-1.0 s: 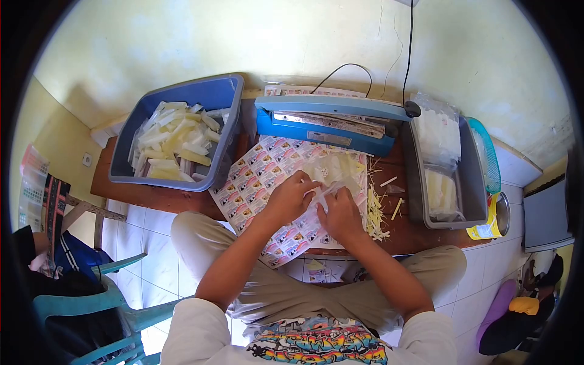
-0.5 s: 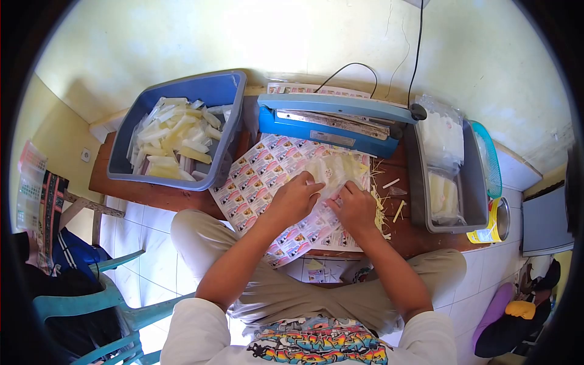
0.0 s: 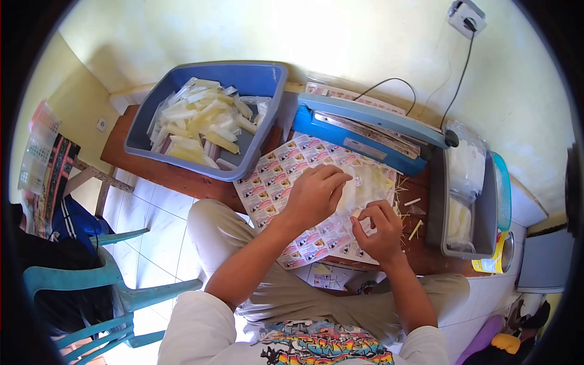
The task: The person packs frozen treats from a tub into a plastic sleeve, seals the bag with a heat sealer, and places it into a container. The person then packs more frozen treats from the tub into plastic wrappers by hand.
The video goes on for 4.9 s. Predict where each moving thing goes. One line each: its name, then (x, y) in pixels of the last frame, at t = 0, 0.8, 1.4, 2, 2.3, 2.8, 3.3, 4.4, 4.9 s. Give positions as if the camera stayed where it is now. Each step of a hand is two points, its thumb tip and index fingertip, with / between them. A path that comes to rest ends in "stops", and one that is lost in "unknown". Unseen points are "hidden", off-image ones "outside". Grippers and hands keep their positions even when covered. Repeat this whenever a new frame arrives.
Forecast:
pale lilac frozen treat stick: hidden hidden hidden hidden (207, 140) (198, 114) (257, 108) (382, 211) (384, 202)
left hand: (341, 185)/(347, 179) (186, 133)/(195, 122) (193, 143)/(198, 134) (193, 145)/(200, 136) (193, 145)/(200, 135) (196, 125)/(194, 116) (243, 114)/(242, 96) (375, 204)/(375, 200) (369, 214)/(372, 210)
right hand: (354, 219)/(362, 218) (217, 135)/(204, 135) (216, 144)/(217, 145) (222, 139)/(225, 139) (224, 141)/(222, 130) (203, 119)/(201, 108) (255, 115)/(254, 98) (377, 214)/(382, 210) (381, 207)/(387, 201)

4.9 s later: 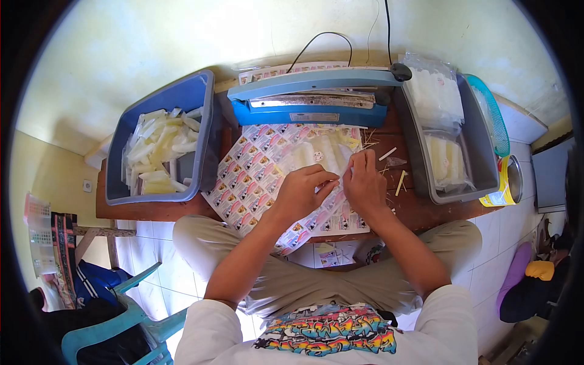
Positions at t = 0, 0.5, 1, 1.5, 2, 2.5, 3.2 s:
clear plastic sleeve with frozen treats: (323, 161) (326, 159) (327, 162) (327, 162) (328, 164) (328, 163) (310, 170)
pale lilac frozen treat stick: (349, 166) (348, 156) (349, 157) (348, 158) (349, 160) (349, 156) (331, 162)
left hand: (334, 185)/(336, 179) (334, 184)/(337, 177) (321, 194)/(334, 181) (316, 192)/(330, 180) (303, 205)/(323, 185) (310, 189)/(304, 169) (287, 160)/(280, 149)
right hand: (349, 171)/(353, 164) (350, 176)/(356, 157) (362, 178)/(358, 163) (358, 183)/(359, 168) (372, 190)/(365, 175) (360, 180)/(354, 164) (333, 189)/(325, 156)

